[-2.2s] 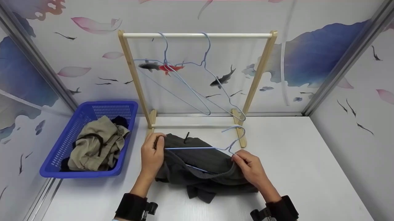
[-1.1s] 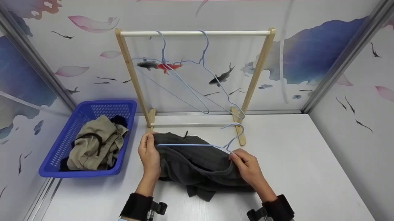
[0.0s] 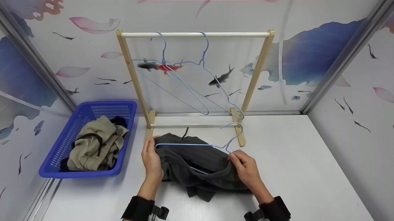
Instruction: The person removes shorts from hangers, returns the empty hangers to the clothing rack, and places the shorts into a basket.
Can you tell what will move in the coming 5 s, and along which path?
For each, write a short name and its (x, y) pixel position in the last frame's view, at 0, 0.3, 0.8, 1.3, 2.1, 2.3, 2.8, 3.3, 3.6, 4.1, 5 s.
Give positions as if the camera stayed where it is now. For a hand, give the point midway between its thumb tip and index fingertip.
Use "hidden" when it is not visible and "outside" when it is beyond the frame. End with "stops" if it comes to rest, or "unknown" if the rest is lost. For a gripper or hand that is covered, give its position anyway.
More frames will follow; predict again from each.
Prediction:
light blue wire hanger: (214, 157) (216, 155) (215, 155) (214, 155) (211, 156) (211, 156) (208, 158) (206, 162) (205, 163) (200, 159) (187, 152)
left hand: (159, 137) (161, 139) (164, 140) (166, 136) (195, 139) (201, 140) (204, 145) (204, 151) (204, 151) (198, 148) (185, 140)
right hand: (232, 157) (234, 155) (233, 156) (232, 155) (229, 155) (227, 156) (223, 157) (222, 157) (221, 156) (226, 156) (236, 152)

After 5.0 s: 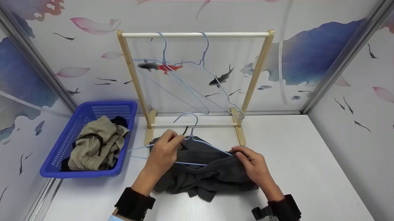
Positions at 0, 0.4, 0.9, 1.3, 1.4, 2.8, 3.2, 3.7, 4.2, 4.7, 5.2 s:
light blue wire hanger: (188, 152) (184, 149) (182, 146) (184, 147) (184, 147) (197, 154) (202, 147) (214, 142) (225, 135) (237, 132) (244, 131)
left hand: (186, 140) (182, 138) (179, 136) (181, 136) (182, 137) (197, 142) (193, 138) (182, 134) (179, 137) stops
right hand: (237, 151) (242, 151) (245, 151) (245, 152) (245, 152) (237, 161) (243, 162) (251, 159) (261, 157) (270, 155) (278, 155)

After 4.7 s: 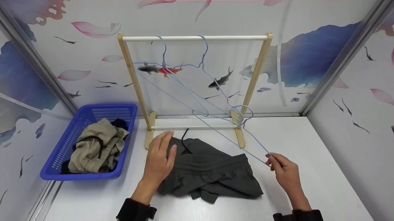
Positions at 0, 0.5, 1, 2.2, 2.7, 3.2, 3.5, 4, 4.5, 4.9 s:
light blue wire hanger: (236, 134) (244, 133) (249, 127) (246, 95) (245, 80) (243, 76) (240, 79) stops
left hand: (178, 139) (177, 139) (179, 139) (193, 141) (199, 142) stops
right hand: (270, 157) (277, 157) (280, 150) (276, 120) (274, 105) (273, 99) (270, 101) (267, 105) (267, 115) (266, 131)

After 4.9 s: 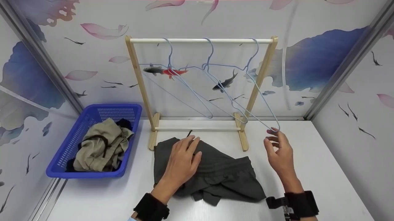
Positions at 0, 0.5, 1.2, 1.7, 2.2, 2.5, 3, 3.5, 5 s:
dark gray shorts: (207, 173) (207, 173) (207, 173) (207, 173) (207, 173) (206, 172) (205, 171) (201, 170) (182, 165)
left hand: (203, 145) (205, 146) (209, 156) (211, 160) (209, 164) (209, 165) (209, 166) (203, 165) (178, 152)
right hand: (270, 134) (258, 148) (242, 160) (233, 164) (228, 167) (224, 168) (221, 169) (218, 170) (209, 164)

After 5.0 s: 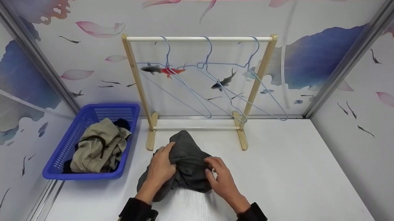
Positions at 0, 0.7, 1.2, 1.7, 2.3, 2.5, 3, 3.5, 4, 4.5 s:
dark gray shorts: (181, 166) (174, 161) (167, 155) (156, 148) (137, 140) (129, 137) (111, 131) (103, 129) (99, 133) (98, 135)
left hand: (177, 152) (170, 149) (161, 144) (148, 138) (127, 132) (118, 129) (99, 125) (91, 124) (88, 129) (99, 129)
right hand: (208, 164) (209, 162) (208, 161) (204, 158) (203, 157) (203, 157) (198, 157) stops

